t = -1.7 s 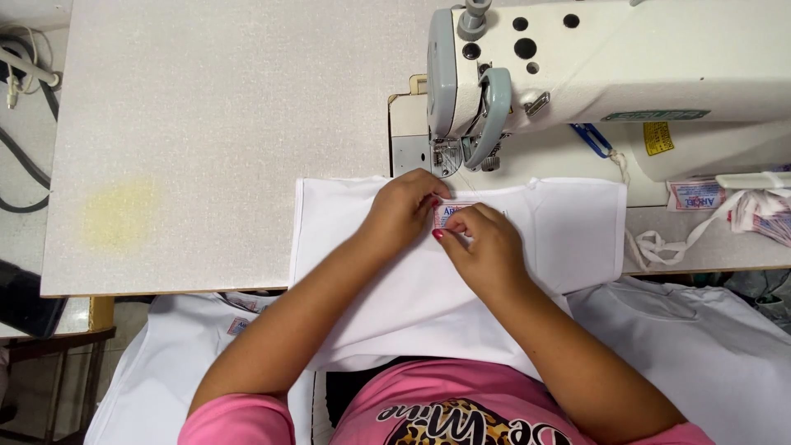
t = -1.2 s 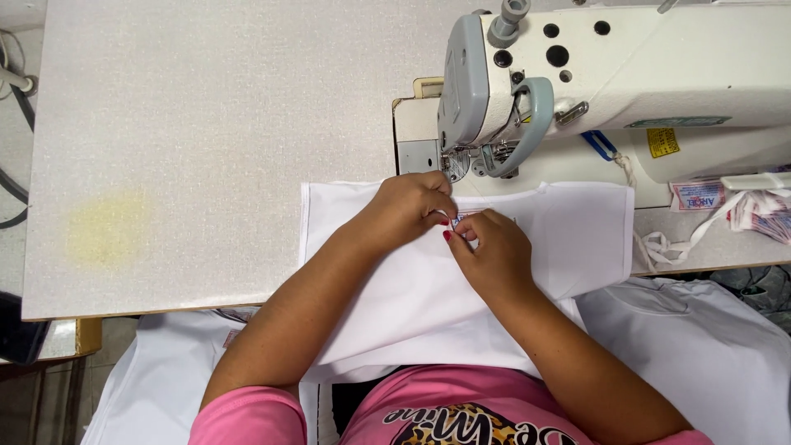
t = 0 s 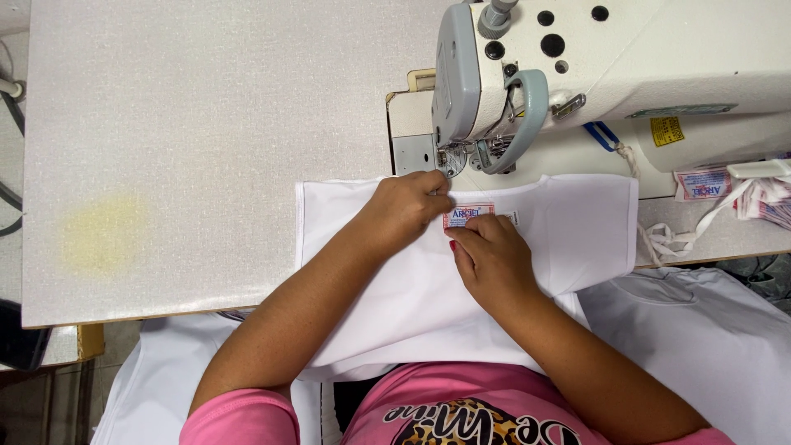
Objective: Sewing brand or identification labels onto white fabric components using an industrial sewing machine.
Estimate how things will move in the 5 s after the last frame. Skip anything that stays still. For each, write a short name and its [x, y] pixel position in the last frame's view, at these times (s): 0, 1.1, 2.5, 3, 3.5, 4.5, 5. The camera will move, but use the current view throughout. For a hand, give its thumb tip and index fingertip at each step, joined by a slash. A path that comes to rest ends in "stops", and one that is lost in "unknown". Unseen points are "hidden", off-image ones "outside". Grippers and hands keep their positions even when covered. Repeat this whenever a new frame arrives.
white shirt: [439, 284] [464, 250] [472, 233] [473, 235] [472, 227] [473, 237] [469, 263]
red and blue brand label: [468, 216] [463, 182] [464, 166] [465, 167] [461, 156] [466, 167] [462, 201]
left hand: [439, 205]/[446, 212] [438, 225]/[450, 187] [436, 208]/[451, 180] [435, 209]/[450, 181] [432, 191]/[448, 172] [433, 217]/[451, 183] [426, 251]/[447, 218]
right hand: [457, 246]/[453, 235] [467, 218]/[452, 194] [739, 191]/[730, 173] unknown

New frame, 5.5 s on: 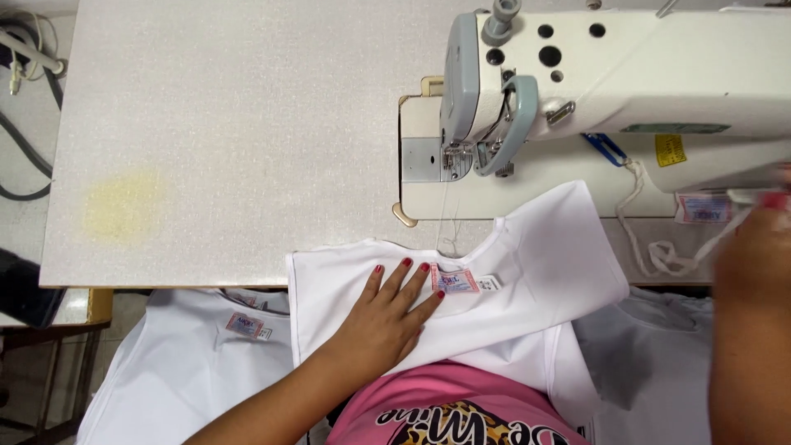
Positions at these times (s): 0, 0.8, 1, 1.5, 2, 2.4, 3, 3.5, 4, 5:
white shirt: [457, 324] [447, 311] [439, 307] [435, 305] [432, 306] [430, 304] [431, 303] [432, 303] stops
red and blue brand label: [455, 281] [446, 252] stops
blue thread snips: [603, 147] [470, 275] [454, 256] [455, 249] [451, 246] [451, 245] [449, 245] [467, 226] [446, 269] [461, 249]
left hand: [418, 327]/[439, 293] [415, 222]/[420, 227] [409, 228]/[423, 229] [415, 230]/[414, 230] [411, 233]/[412, 234] [412, 229]/[415, 231] [414, 230]/[410, 234] [410, 210]/[410, 215] [405, 243]/[403, 244] [387, 224]/[392, 214]

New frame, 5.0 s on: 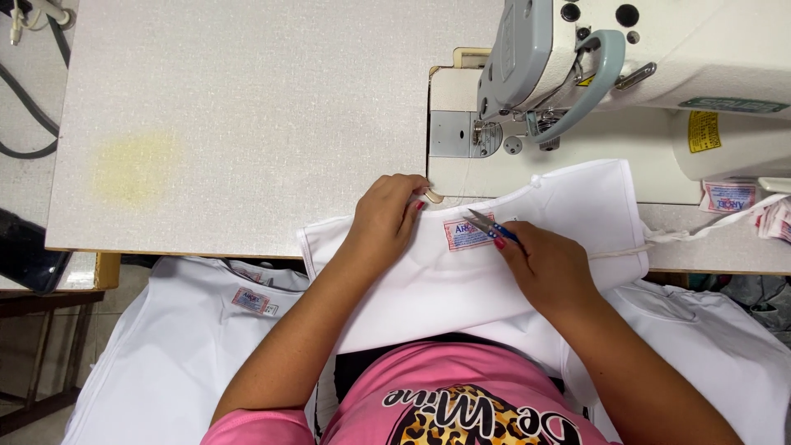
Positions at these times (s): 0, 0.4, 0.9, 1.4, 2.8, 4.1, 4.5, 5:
white shirt: [467, 284] [475, 282] [477, 281] [475, 281] [474, 301] [463, 297] [456, 298] [456, 299]
blue thread snips: [493, 227] [535, 219] [519, 218] [567, 178] [521, 258] [497, 234] [461, 235] [553, 170]
left hand: [419, 198]/[426, 188] [476, 204]/[483, 193] [490, 192]/[487, 197] [478, 170]/[476, 176] [497, 230]/[490, 239] [462, 191]/[465, 200] [460, 193]/[463, 201] [412, 156]/[414, 161]
right hand: [505, 235]/[503, 229] [549, 221]/[543, 213] [534, 220]/[529, 213] [541, 204]/[567, 183] [524, 258]/[545, 286] [514, 227]/[530, 263] [473, 229]/[493, 262] [547, 184]/[577, 186]

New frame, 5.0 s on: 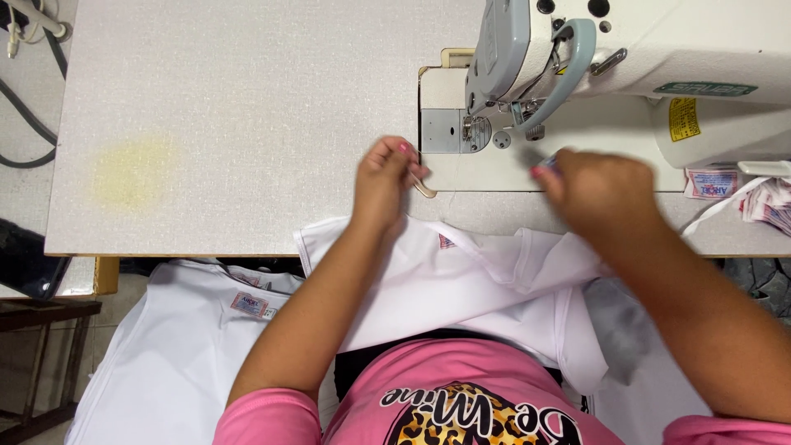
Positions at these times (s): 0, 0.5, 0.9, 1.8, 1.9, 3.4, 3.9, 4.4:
white shirt: [455, 287] [462, 285] [422, 287] outside outside [227, 298] stops
red and blue brand label: [447, 241] [447, 241] [362, 188] outside outside hidden hidden hidden
blue thread snips: [544, 162] [640, 158] stops
left hand: [408, 150]/[409, 154] [283, 258]/[230, 253] [139, 316]/[109, 288] unknown
right hand: [538, 174]/[567, 175] [581, 270]/[595, 210] [755, 201]/[770, 174] outside outside [486, 156]/[473, 136] [536, 167]/[524, 154] [513, 135]/[524, 124]

